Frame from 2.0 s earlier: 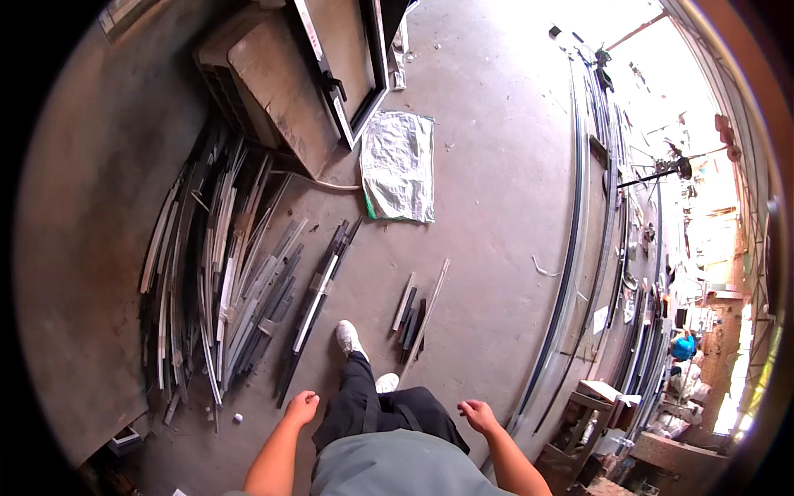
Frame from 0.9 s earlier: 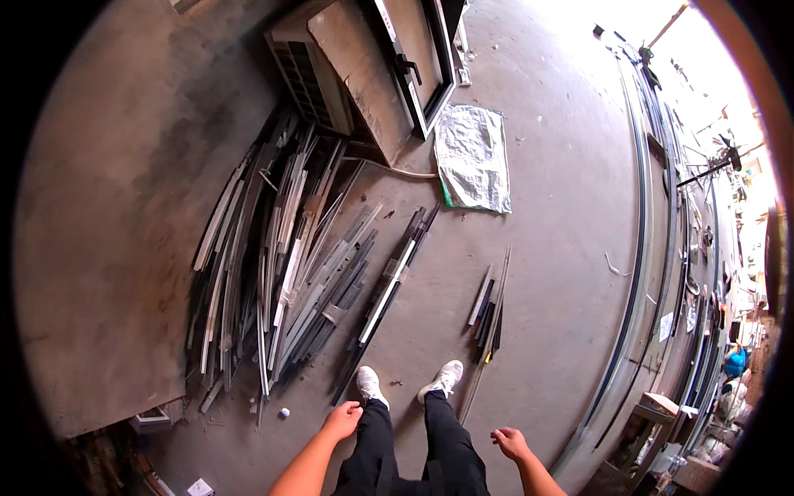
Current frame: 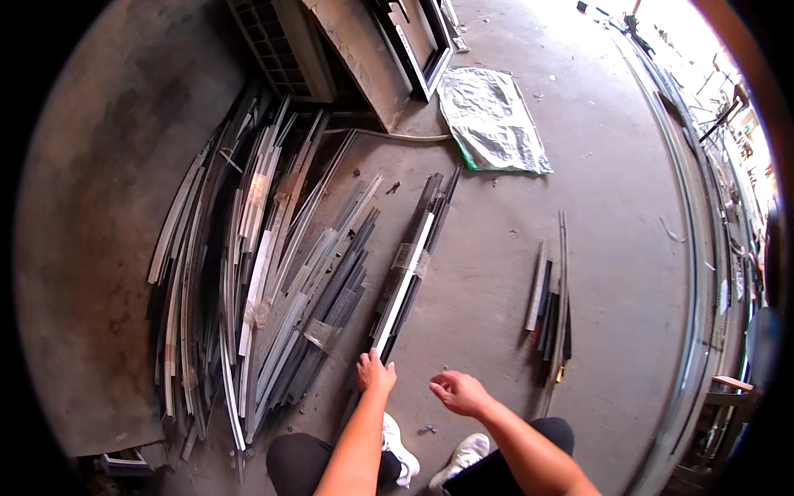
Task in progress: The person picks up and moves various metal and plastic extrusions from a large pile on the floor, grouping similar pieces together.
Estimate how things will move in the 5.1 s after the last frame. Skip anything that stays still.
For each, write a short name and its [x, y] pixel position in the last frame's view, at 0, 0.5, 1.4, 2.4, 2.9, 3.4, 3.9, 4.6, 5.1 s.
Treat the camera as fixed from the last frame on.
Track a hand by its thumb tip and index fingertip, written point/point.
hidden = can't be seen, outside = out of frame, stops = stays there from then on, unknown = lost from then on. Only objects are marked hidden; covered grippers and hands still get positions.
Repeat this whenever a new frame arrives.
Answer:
long taped bundle of dark and silver extrusions: [399, 295] [393, 282] [389, 285] [385, 285] [384, 287] [384, 286] [382, 284] [379, 287] [376, 288]
left hand: [392, 365]/[373, 350] [376, 341]/[367, 346] [366, 336]/[362, 348] [369, 341]/[353, 336] [374, 317]/[366, 317] [375, 326]/[378, 316] [372, 328]/[377, 313] [362, 366]/[358, 367] [361, 382]/[346, 372]
right hand: [432, 386]/[434, 382] [422, 357]/[423, 347] [425, 364]/[427, 354] [417, 363]/[418, 353] [414, 370]/[415, 359] [416, 368]/[416, 358] [416, 370]/[417, 360] [419, 374]/[421, 363] [412, 377]/[411, 366]

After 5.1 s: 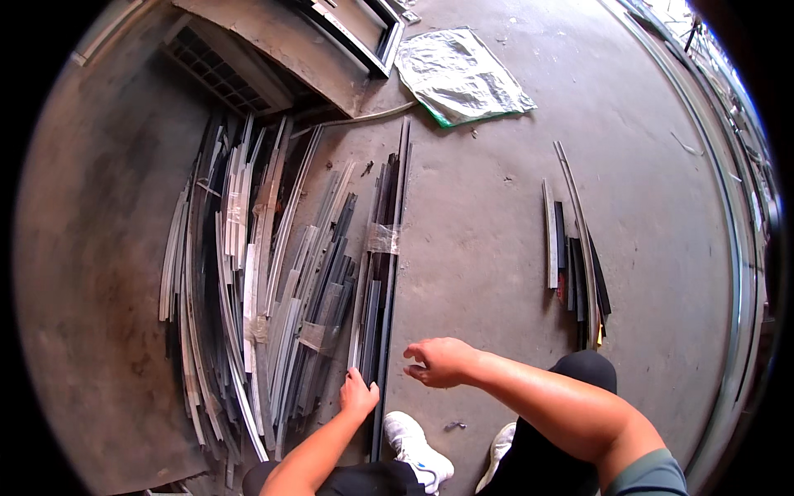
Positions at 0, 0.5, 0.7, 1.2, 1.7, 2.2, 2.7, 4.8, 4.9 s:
long taped bundle of dark and silver extrusions: [377, 280] [378, 282] [378, 281] [379, 280] [379, 280] [389, 281] [395, 280] [430, 292] [430, 292]
short dark extrusion with label film: [372, 332] [369, 349] [383, 326] [423, 300] [428, 327] [415, 345] [403, 344] hidden hidden
left hand: [374, 385]/[357, 375] [366, 408]/[350, 399] [381, 395]/[360, 388] [431, 366]/[391, 363] [359, 352]/[342, 337] [371, 367]/[351, 351] [393, 370]/[374, 365] [408, 389]/[392, 383] [404, 386]/[388, 381]
right hand: [408, 371]/[410, 359] [400, 362]/[403, 350] [396, 352]/[402, 339] [415, 314]/[418, 323] [435, 330]/[443, 336] [430, 346]/[436, 349] [425, 348]/[432, 348] [446, 321]/[447, 323] [448, 320]/[447, 321]

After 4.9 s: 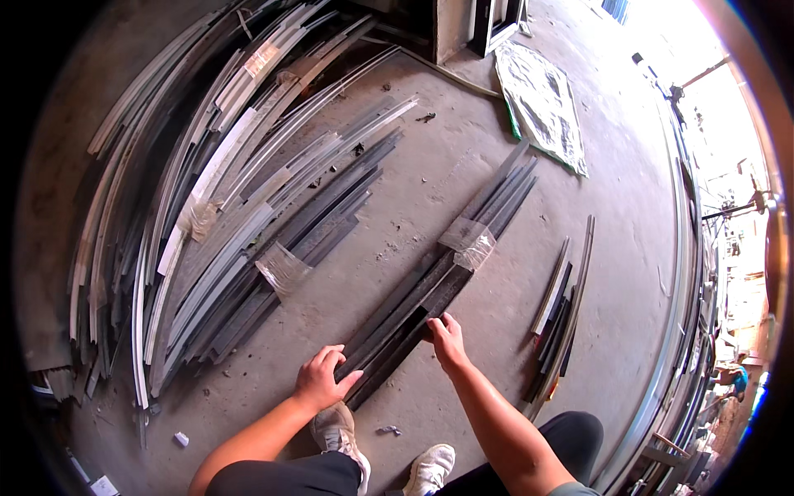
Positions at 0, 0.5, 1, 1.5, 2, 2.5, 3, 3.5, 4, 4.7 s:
short taped bundle of dark gray extrusions: [283, 268] [283, 268] [283, 270] [313, 304] [313, 304] [314, 305] [331, 328] stops
left hand: [360, 373]/[341, 360] [357, 375]/[340, 362] [275, 310]/[240, 292] [308, 348]/[270, 307] [292, 340]/[272, 309] [290, 343]/[266, 315] [324, 376]/[297, 356] [297, 351]/[287, 339] [302, 356]/[292, 350] [300, 356]/[293, 349]
right hand: [430, 317]/[426, 317] [430, 318]/[425, 318] [428, 313]/[434, 319] [412, 326]/[414, 326] [398, 327]/[399, 326] [394, 327]/[395, 326] [390, 333]/[392, 332] [383, 344]/[384, 339] [374, 345]/[375, 340] [378, 348]/[378, 343]

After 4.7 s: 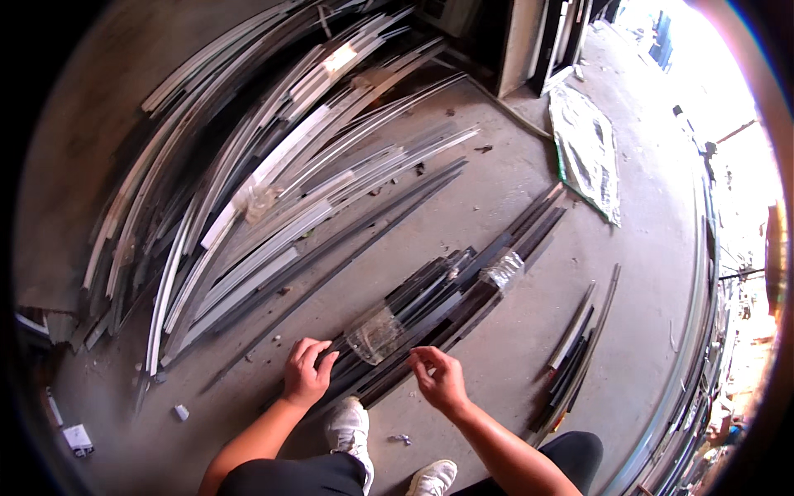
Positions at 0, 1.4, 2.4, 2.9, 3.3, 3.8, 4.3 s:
short white extrusion: [239, 291] [239, 291] [239, 291] [239, 291] [239, 291] [239, 291] [257, 300]
left hand: [335, 354]/[328, 346] [319, 352]/[317, 344] [297, 361]/[294, 354] [258, 343]/[253, 340] [259, 332]/[253, 329] [250, 316]/[241, 304] [253, 315]/[243, 308]
right hand: [412, 359]/[413, 353] [395, 349]/[384, 321] [405, 341]/[398, 325] stops

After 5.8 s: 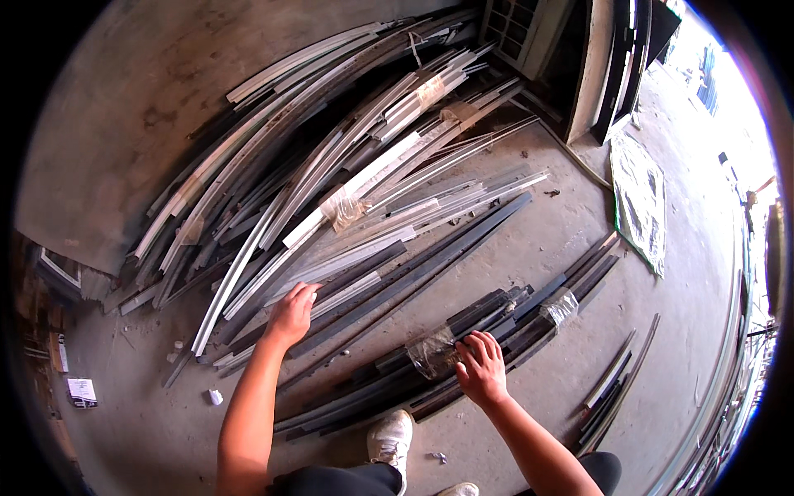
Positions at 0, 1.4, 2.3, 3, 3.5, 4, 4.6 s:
long dark gray extrusion: [409, 279] [409, 279] [409, 279] [412, 276] [458, 260] stops
short dark gray extrusion: [337, 280] [608, 392] hidden hidden hidden hidden hidden
short white extrusion: [325, 306] [327, 305] [615, 330] [626, 384] stops
left hand: [311, 295]/[317, 287] [303, 337]/[297, 322] [401, 358]/[408, 336] [343, 332]/[331, 319] [292, 279]/[273, 256] [301, 271]/[289, 251] [329, 299]/[317, 278]
right hand: [460, 365]/[458, 346] [609, 398]/[621, 382] [621, 397]/[627, 396] [612, 391]/[624, 373] [517, 411]/[525, 385] [517, 418]/[524, 393] [506, 421]/[510, 398]

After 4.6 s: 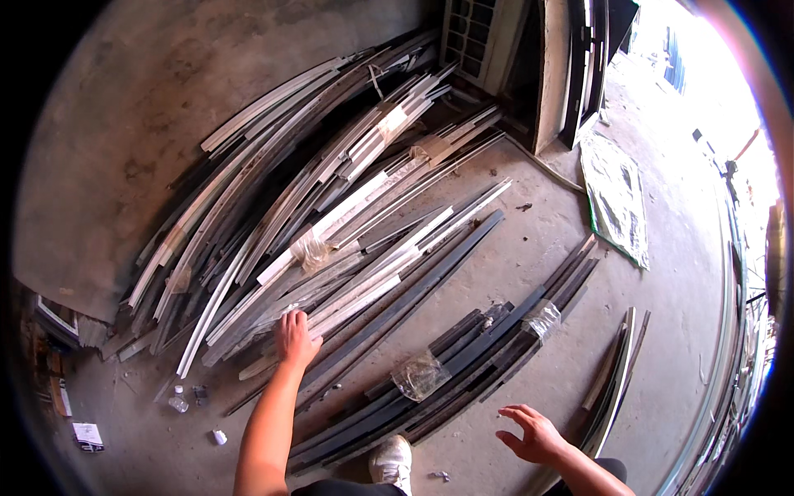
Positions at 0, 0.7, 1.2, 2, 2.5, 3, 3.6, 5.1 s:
pair of gray extrusions: [335, 304] [461, 310] [626, 348] [622, 395] [609, 423] [609, 423] [609, 423] hidden
long white extrusion: [375, 273] [375, 273] [375, 273] [375, 273] [381, 278] [372, 286] [361, 289] [609, 404]
left hand: [317, 336]/[304, 318] [414, 368]/[393, 346] [452, 368]/[446, 339] [327, 320]/[323, 315] [339, 321]/[334, 320] [348, 330]/[343, 320] [341, 330]/[334, 325] [363, 347]/[361, 326]
right hand: [498, 435]/[500, 413] [474, 429]/[472, 402] [606, 358]/[603, 358] [614, 371]/[622, 361] [600, 377]/[609, 356] [590, 381]/[597, 360] [583, 382]/[590, 362] [598, 447]/[604, 447]

